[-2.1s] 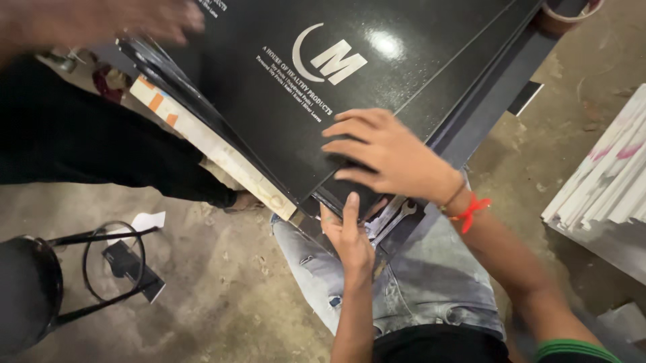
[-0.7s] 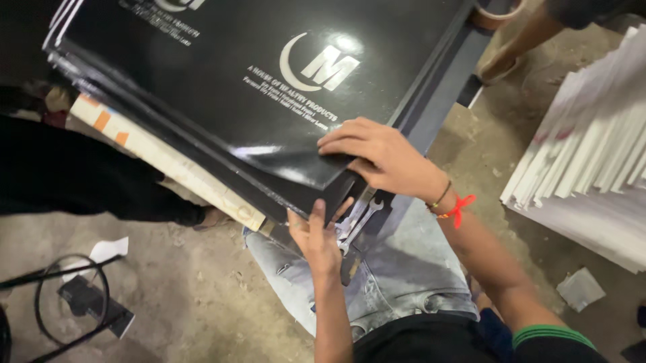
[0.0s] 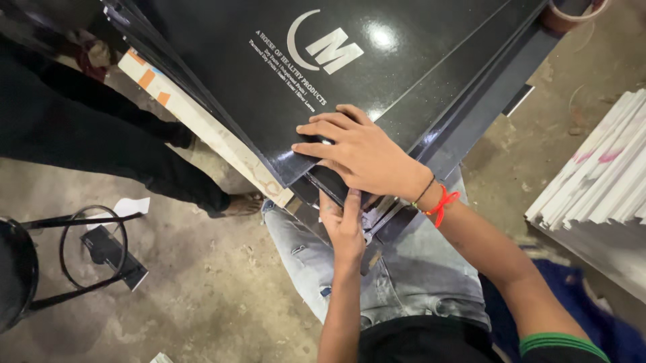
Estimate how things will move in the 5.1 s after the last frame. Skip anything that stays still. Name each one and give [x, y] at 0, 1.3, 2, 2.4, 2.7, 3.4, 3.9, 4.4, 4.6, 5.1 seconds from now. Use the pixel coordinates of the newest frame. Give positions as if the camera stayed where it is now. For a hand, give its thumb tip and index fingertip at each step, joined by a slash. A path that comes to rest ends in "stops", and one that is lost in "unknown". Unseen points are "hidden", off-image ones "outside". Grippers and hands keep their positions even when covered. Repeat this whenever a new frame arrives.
glossy black printed sheet: [318, 45] outside hidden hidden hidden hidden hidden hidden hidden hidden
glossy black printed sheet: hidden [409, 36] outside outside outside outside outside hidden hidden hidden
glossy black printed sheet: hidden hidden [453, 87] [439, 89] [432, 94] [411, 83] [365, 36] outside outside outside
left hand: [354, 189]/[336, 164] [348, 180]/[335, 163] [349, 181]/[334, 160] [351, 175]/[339, 163] [347, 178]/[336, 163] [340, 179]/[333, 162] [339, 180]/[331, 164] [341, 187]/[330, 167] [346, 186]/[332, 166] [345, 179]/[334, 169]
right hand: [321, 166]/[296, 147] [374, 153]/[368, 138] [314, 172]/[300, 139] [366, 160]/[362, 141] [380, 181]/[370, 146] [378, 151]/[370, 143] [381, 153]/[352, 132] [321, 170]/[303, 140] [320, 178]/[312, 145] [373, 182]/[365, 145]

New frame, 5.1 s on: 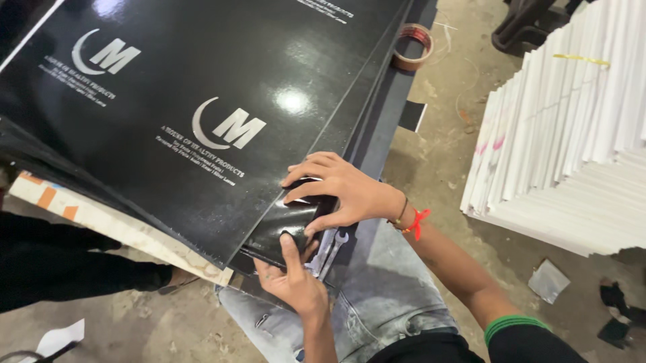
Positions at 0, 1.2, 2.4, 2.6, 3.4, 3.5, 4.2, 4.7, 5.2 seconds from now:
glossy black printed sheet: [333, 141] [286, 128] [192, 90] [192, 90] [192, 90] [192, 90] hidden hidden hidden
glossy black printed sheet: hidden hidden [317, 156] [332, 140] [322, 142] [326, 141] [217, 82] [203, 99] [203, 99]
glossy black printed sheet: hidden hidden hidden hidden hidden hidden [344, 139] [339, 141] [331, 146]
left hand: [284, 236]/[272, 229] [284, 239]/[276, 221] [284, 235]/[275, 227] [267, 251]/[273, 238] [288, 250]/[275, 233] [289, 249]/[275, 232] [294, 247]/[282, 237] [298, 232]/[289, 218] [284, 242]/[280, 234]
right hand: [309, 234]/[290, 201] [310, 172]/[280, 170] [307, 232]/[289, 203] [301, 216]/[296, 198] [298, 220]/[296, 203] [302, 214]/[297, 201] [259, 243]/[244, 207] [303, 191]/[305, 195] [305, 242]/[296, 202]

